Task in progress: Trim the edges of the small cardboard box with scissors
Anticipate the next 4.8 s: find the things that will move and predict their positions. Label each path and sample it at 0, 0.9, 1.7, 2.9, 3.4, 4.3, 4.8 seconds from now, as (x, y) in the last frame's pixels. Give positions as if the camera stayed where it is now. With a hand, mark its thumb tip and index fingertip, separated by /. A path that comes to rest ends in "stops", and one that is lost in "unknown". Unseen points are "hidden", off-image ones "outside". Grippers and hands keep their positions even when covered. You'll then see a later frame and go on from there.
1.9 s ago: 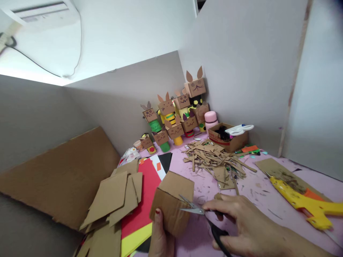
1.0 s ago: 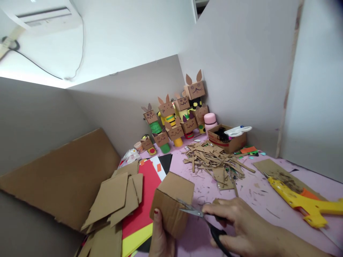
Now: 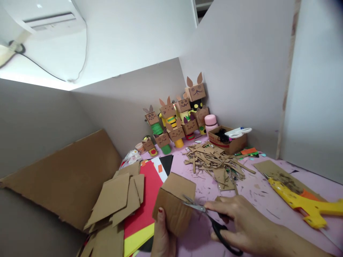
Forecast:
small brown cardboard box: (175, 203) (181, 206) (186, 208) (189, 210) (190, 212) stops
black-handled scissors: (208, 213) (208, 217) (210, 217) (213, 217) (211, 217) (213, 218) (215, 218)
left hand: (161, 205)/(169, 199) (167, 208)/(170, 196) (173, 212)/(167, 195) (176, 216)/(175, 197) (178, 219)/(176, 198) (180, 220)/(179, 198) (182, 219)/(175, 198)
right hand: (215, 234)/(209, 223) (218, 238)/(208, 222) (219, 243)/(213, 225) (221, 239)/(219, 228) (218, 239)/(211, 221) (220, 241)/(217, 225) (222, 244)/(227, 231)

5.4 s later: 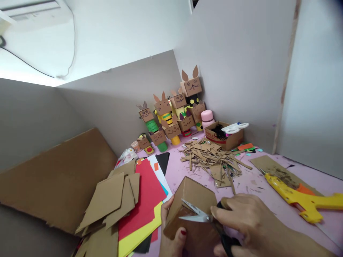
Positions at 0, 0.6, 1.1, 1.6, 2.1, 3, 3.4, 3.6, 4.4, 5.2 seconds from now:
small brown cardboard box: (191, 214) (190, 214) (191, 213) (172, 208) (176, 207) (167, 203) (171, 205) (172, 206) (173, 207) (176, 207)
black-handled scissors: (213, 221) (210, 217) (210, 217) (206, 203) (208, 205) (207, 211) (207, 215) (207, 215) (208, 219) (209, 218)
left hand: (181, 227)/(170, 197) (183, 228)/(175, 197) (187, 228)/(175, 198) (176, 219)/(169, 210) (175, 217)/(165, 204) (154, 204)/(155, 194) (159, 204)/(158, 194) (160, 205)/(158, 195) (160, 208)/(159, 196) (164, 210)/(158, 195)
right hand: (217, 244)/(223, 231) (213, 238)/(214, 222) (209, 240)/(213, 226) (206, 221)/(203, 204) (208, 227)/(205, 209) (210, 242)/(203, 217) (210, 248)/(202, 220) (209, 252)/(202, 221) (207, 244)/(209, 228) (205, 249)/(212, 225)

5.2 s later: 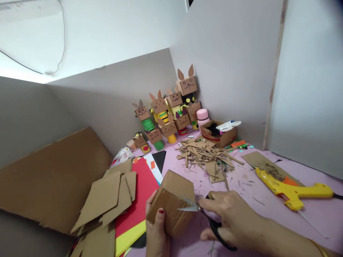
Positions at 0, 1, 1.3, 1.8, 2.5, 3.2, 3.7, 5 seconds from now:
right hand: (199, 240)/(207, 218) (198, 235)/(209, 216) (198, 232)/(207, 218) (201, 241)/(206, 215) (200, 233)/(207, 216) (201, 229)/(207, 217) (202, 228)/(208, 216) (199, 232)/(210, 218)

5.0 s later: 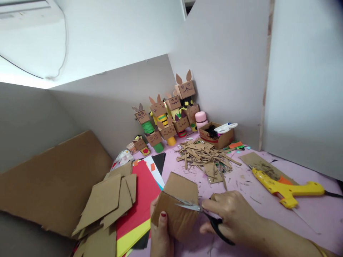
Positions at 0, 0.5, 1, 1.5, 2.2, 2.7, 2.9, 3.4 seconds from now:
small brown cardboard box: (176, 205) (180, 206) (181, 206) (182, 207) (185, 211) (185, 210) (182, 213) (172, 205)
black-handled scissors: (205, 212) (207, 212) (206, 211) (209, 211) (207, 214) (208, 210) (207, 213) (213, 195)
right hand: (198, 230)/(209, 217) (199, 236)/(210, 216) (197, 244)/(206, 209) (203, 235)/(212, 216) (199, 241)/(212, 220) (201, 233)/(212, 213) (202, 236)/(211, 216) (200, 204)/(206, 195)

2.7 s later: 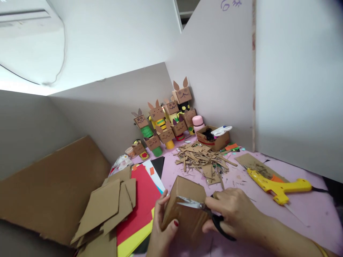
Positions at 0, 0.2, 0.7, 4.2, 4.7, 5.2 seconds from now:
small brown cardboard box: (185, 211) (183, 213) (172, 206) hidden (173, 209) (166, 208)
black-handled scissors: (207, 208) (206, 211) (211, 194) (205, 201) stops
left hand: (174, 219)/(170, 198) (173, 230)/(166, 194) (173, 219)/(148, 199) unknown
right hand: (201, 230)/(211, 212) (202, 233)/(211, 215) (200, 203)/(205, 196) (204, 213)/(204, 206) (200, 208)/(206, 208) (204, 212)/(202, 202)

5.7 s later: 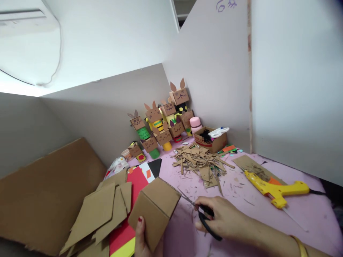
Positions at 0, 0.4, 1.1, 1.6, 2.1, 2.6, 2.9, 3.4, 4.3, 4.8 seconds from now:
small brown cardboard box: (154, 212) (157, 212) (157, 213) (158, 213) (163, 215) (164, 216) (164, 216) (168, 216) (171, 216) (175, 218)
black-handled scissors: (196, 208) (196, 207) (197, 207) (198, 208) (199, 206) (200, 207) (200, 207) (201, 206) stops
left hand: (143, 215)/(144, 205) (146, 215)/(147, 204) (146, 215)/(151, 205) (146, 215)/(150, 204) (151, 217)/(151, 208) (152, 220)/(151, 209) (152, 219)/(152, 210) (155, 219)/(159, 214) (158, 220)/(159, 210) (161, 222)/(161, 212)
right hand: (200, 227)/(198, 219) (199, 223)/(200, 219) (200, 224)/(201, 220) (198, 224)/(201, 220) (200, 224)/(201, 216) (198, 221)/(204, 220) (199, 219)/(203, 218) (200, 220)/(205, 216) (201, 214)/(205, 215) (207, 215)/(203, 211)

